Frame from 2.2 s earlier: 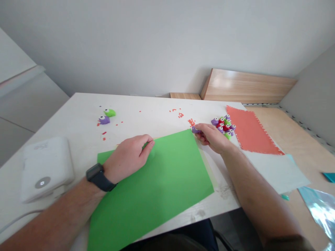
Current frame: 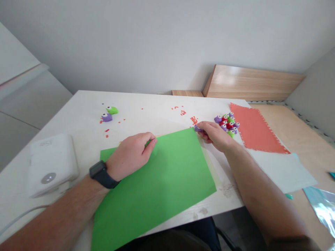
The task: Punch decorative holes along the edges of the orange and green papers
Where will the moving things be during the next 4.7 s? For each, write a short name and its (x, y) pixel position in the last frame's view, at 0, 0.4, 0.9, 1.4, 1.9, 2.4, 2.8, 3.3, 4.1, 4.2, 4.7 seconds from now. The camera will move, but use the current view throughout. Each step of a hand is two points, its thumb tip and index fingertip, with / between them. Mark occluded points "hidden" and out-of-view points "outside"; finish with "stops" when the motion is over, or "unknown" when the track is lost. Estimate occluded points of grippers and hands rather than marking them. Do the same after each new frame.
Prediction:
right hand: (197, 125)/(203, 133) (197, 125)/(202, 133) (197, 125)/(202, 133) (196, 126)/(201, 134) (195, 128)/(199, 134) (194, 129)/(198, 135) (194, 129)/(199, 136) (194, 129)/(198, 136) (193, 129)/(198, 136) (193, 129)/(198, 136) (192, 131)/(194, 136)

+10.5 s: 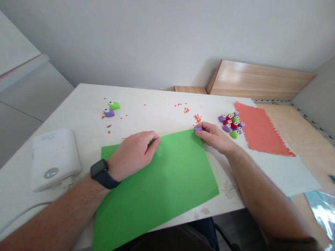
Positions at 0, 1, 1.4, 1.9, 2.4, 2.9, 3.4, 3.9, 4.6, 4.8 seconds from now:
right hand: (196, 132)/(195, 132) (194, 132)/(197, 136) (193, 131)/(197, 136) (195, 130)/(195, 134) (195, 131)/(197, 135) (196, 134)/(196, 136) (196, 134)/(197, 136) (195, 134)/(196, 136) (195, 134)/(194, 132) (195, 139)/(193, 132)

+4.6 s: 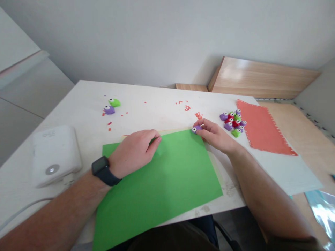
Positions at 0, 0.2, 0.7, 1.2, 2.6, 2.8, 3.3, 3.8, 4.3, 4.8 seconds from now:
purple monster-shaped paper punch: (197, 129) (198, 130) (198, 128) (198, 128) (197, 127) (199, 126) (201, 123) (201, 121) (205, 121) (206, 122)
right hand: (196, 132)/(195, 130) (196, 137)/(194, 130) (198, 133)/(195, 128) (197, 131)/(196, 129) (197, 130)/(195, 129) (199, 129)/(197, 127) (200, 125)/(199, 121) (202, 121)/(200, 123) (207, 116)/(204, 122) (208, 117)/(205, 124)

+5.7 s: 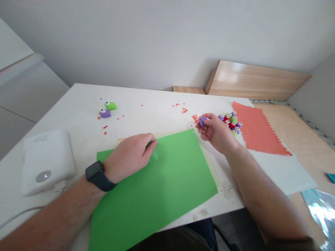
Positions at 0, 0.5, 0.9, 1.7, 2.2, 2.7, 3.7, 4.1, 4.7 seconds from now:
right hand: (204, 121)/(203, 119) (202, 121)/(197, 123) (203, 120)/(196, 120) (200, 126)/(197, 119) (197, 128)/(196, 121) (198, 126)/(198, 121) (200, 121)/(201, 119) (204, 118)/(199, 119) (207, 124)/(202, 120)

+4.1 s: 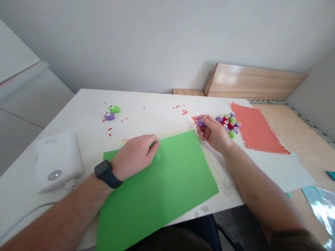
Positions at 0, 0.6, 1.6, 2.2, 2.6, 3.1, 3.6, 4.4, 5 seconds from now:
purple monster-shaped paper punch: (201, 123) (204, 123) (204, 124) (203, 125) (207, 123) (206, 122) (208, 122) (211, 121) (209, 123)
right hand: (203, 118)/(199, 120) (207, 124)/(201, 121) (206, 127)/(201, 122) (206, 126)/(200, 123) (209, 121)/(204, 121) (210, 119)/(206, 121) (210, 118)/(206, 122) (215, 116)/(209, 123) (210, 119)/(208, 123)

